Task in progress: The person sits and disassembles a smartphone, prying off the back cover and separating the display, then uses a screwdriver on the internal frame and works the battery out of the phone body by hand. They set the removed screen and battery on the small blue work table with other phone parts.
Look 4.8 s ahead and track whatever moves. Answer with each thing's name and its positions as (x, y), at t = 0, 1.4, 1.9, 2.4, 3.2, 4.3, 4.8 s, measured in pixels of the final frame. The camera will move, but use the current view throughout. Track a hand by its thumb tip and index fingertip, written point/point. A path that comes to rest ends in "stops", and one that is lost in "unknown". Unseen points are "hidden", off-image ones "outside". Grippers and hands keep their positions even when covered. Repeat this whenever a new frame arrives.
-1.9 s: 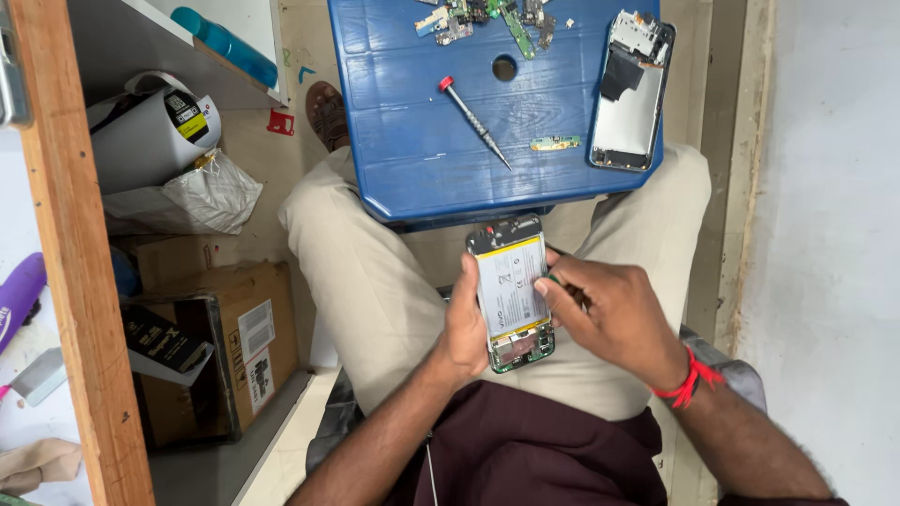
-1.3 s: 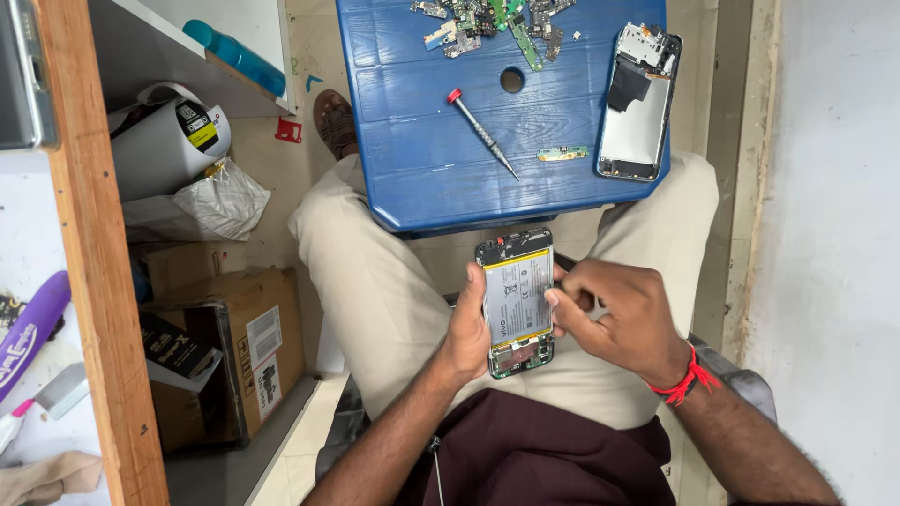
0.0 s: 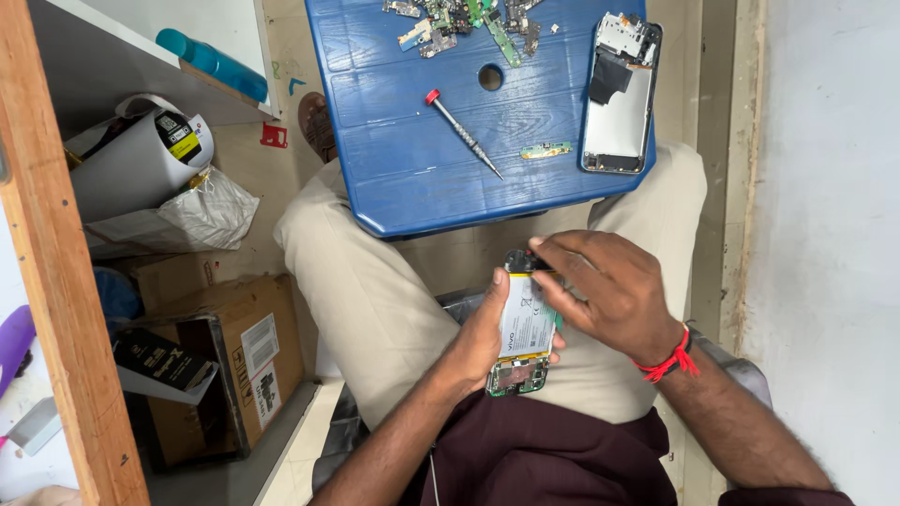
opened smartphone body: (523, 326) (544, 355) (549, 360) (547, 362) (543, 361) (523, 328) (522, 314)
silver phone battery with yellow edges: (525, 316) (549, 350) (553, 355) (550, 358) (545, 362) (525, 320) (523, 304)
small black phone speaker cover: (523, 261) (581, 305) (586, 313) (584, 317) (576, 321) (525, 262) (528, 248)
left hand: (495, 271)/(554, 292) (545, 301)/(578, 337) (543, 304)/(581, 346) (545, 310)/(574, 354) (524, 313)/(574, 357) (491, 272)/(558, 296) (490, 258)/(557, 279)
right hand: (537, 274)/(540, 243) (583, 319)/(574, 296) (580, 343)/(573, 297) (577, 348)/(573, 303) (581, 360)/(574, 319) (545, 279)/(539, 247) (569, 235)/(548, 218)

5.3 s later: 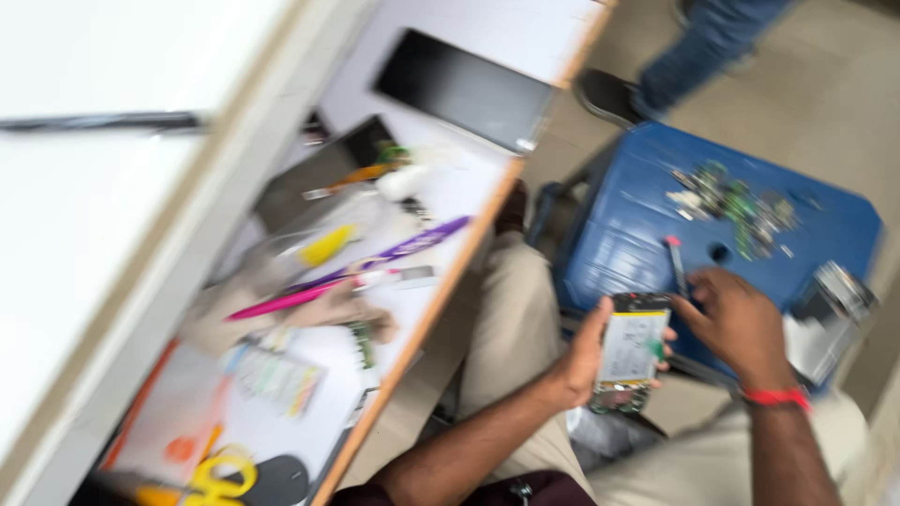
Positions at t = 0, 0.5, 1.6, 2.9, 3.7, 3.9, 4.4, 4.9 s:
opened smartphone body: (629, 353) hidden (637, 281) (656, 441) (667, 454) (668, 452) (664, 443) (659, 441)
silver phone battery with yellow edges: (630, 347) hidden (644, 287) (655, 446) (668, 457) (670, 453) (665, 442) (661, 441)
small black phone speaker cover: (640, 302) hidden (610, 271) (691, 404) (698, 401) (699, 394) (702, 382) (701, 383)
thin metal prying blade: (415, 277) (415, 277) hidden (747, 438) (748, 410) (748, 398) (745, 399) (750, 413)
left hand: (608, 284)/(678, 319) (574, 254)/(649, 264) (599, 239)/(669, 257) (608, 382)/(700, 435) (620, 395)/(703, 441) (620, 394)/(706, 432) (619, 373)/(716, 426) (616, 366)/(713, 430)
right hand: (667, 296)/(688, 270) (463, 301)/(439, 278) (443, 254)/(446, 248) (755, 452)/(767, 435) (748, 422)/(764, 410) (741, 415)/(755, 405) (757, 409)/(753, 390) (772, 412)/(758, 403)

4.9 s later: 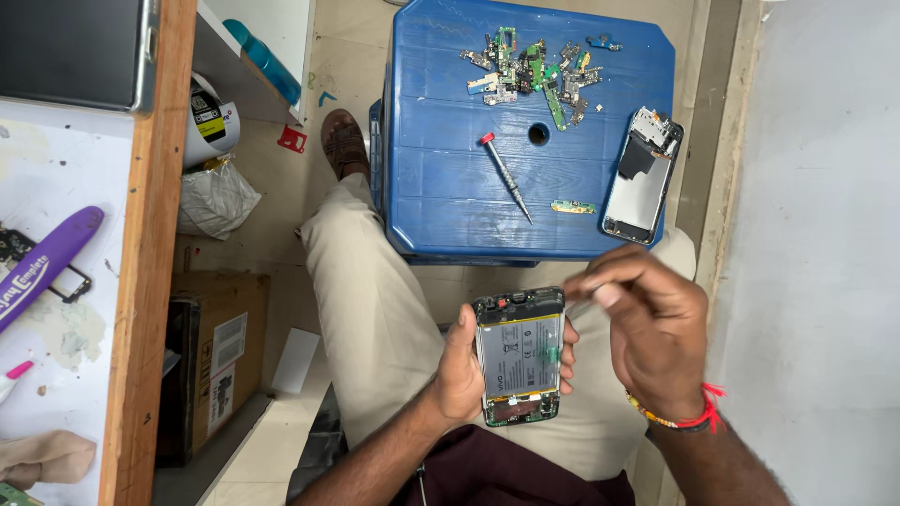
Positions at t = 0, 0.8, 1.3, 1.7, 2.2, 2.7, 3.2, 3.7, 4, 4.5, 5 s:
opened smartphone body: (520, 357) (507, 340) (508, 336) (510, 337) (509, 337) (502, 329) (472, 299) (499, 317) (509, 354) (513, 480) (497, 469)
silver phone battery with yellow edges: (522, 356) (506, 334) (509, 328) (510, 331) (511, 330) (502, 323) (470, 292) (499, 314) (509, 351) (510, 485) (498, 471)
small black phone speaker cover: (519, 305) (517, 285) (648, 194) (645, 204) stops
thin metal prying blade: (581, 305) (559, 328) (678, 210) (625, 218) (556, 228) stops
left hand: (458, 301)/(566, 320) (460, 281)/(536, 302) (462, 274)/(550, 301) (459, 273)/(550, 300) (461, 276)/(548, 300) (461, 284)/(525, 300) (404, 252)/(504, 255) (454, 277)/(525, 286) (467, 316)/(537, 324) (481, 474)/(535, 464) (459, 444)/(520, 444)
right hand: (603, 290)/(589, 286) (531, 296)/(531, 283) (658, 198)/(663, 193) (583, 230)/(581, 216) (549, 246)/(555, 211) (528, 313)/(538, 290) (538, 294)/(550, 278) (518, 315)/(520, 298) (533, 351)/(552, 355) (538, 490)/(537, 493) (525, 477)/(536, 470)

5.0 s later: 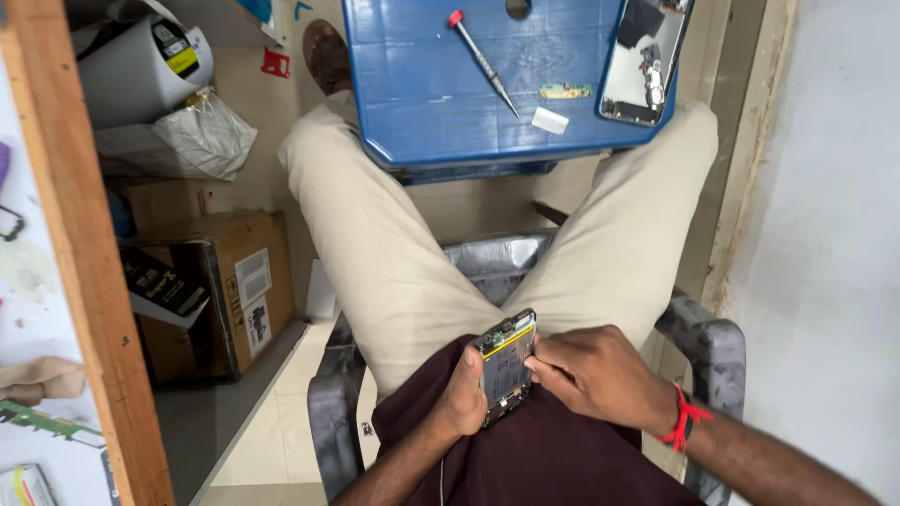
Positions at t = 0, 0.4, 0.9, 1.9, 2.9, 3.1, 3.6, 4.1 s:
opened smartphone body: (506, 368) (508, 375) (500, 368) (449, 301) (427, 265) (433, 264) (442, 228) (437, 212)
silver phone battery with yellow edges: (506, 370) (509, 376) (500, 375) (570, 274) (422, 69) (422, 72) (418, 64) (418, 64)
left hand: (467, 349)/(530, 344) (464, 354)/(532, 357) (451, 349)/(524, 340) (383, 263)/(474, 259) (351, 232)/(448, 208) (358, 228)/(457, 208) (365, 189)/(459, 164) (359, 173)/(452, 148)
right hand: (531, 373)/(542, 366) (540, 381)/(544, 382) (529, 379)/(542, 373) (612, 267)/(570, 242) (439, 55)/(439, 17) (442, 59)/(439, 41) (521, 135)/(514, 130) (542, 200)/(529, 194)

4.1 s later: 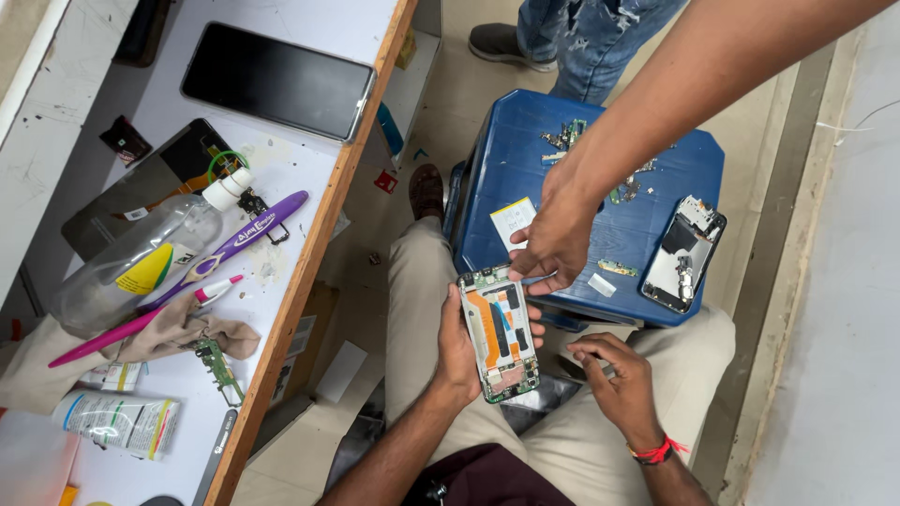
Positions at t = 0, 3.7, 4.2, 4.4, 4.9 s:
left hand: (449, 284)/(523, 289) (573, 305)/(573, 299) (577, 323)/(580, 315) stops

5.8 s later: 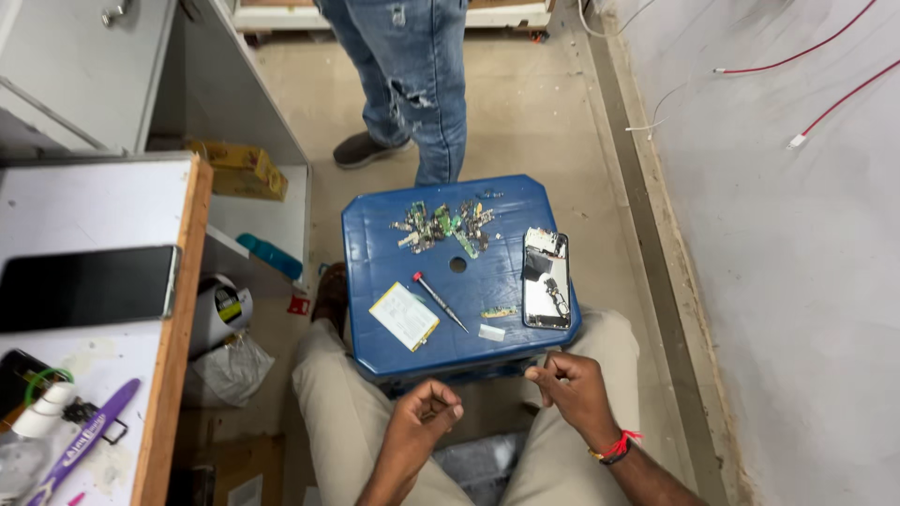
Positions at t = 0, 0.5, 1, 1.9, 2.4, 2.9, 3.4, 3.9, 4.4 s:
thin metal prying blade: (491, 333) (491, 333) (492, 336) (453, 407) (456, 409) (458, 412) (458, 411) (458, 414) (464, 416)
right hand: (529, 367)/(549, 389) (519, 342)/(515, 337) (502, 345)/(513, 343) (462, 408)/(463, 398) (474, 390)/(467, 394) (473, 387)/(464, 391) (475, 391)/(467, 390) (476, 395)/(468, 394) (477, 396)/(471, 398)

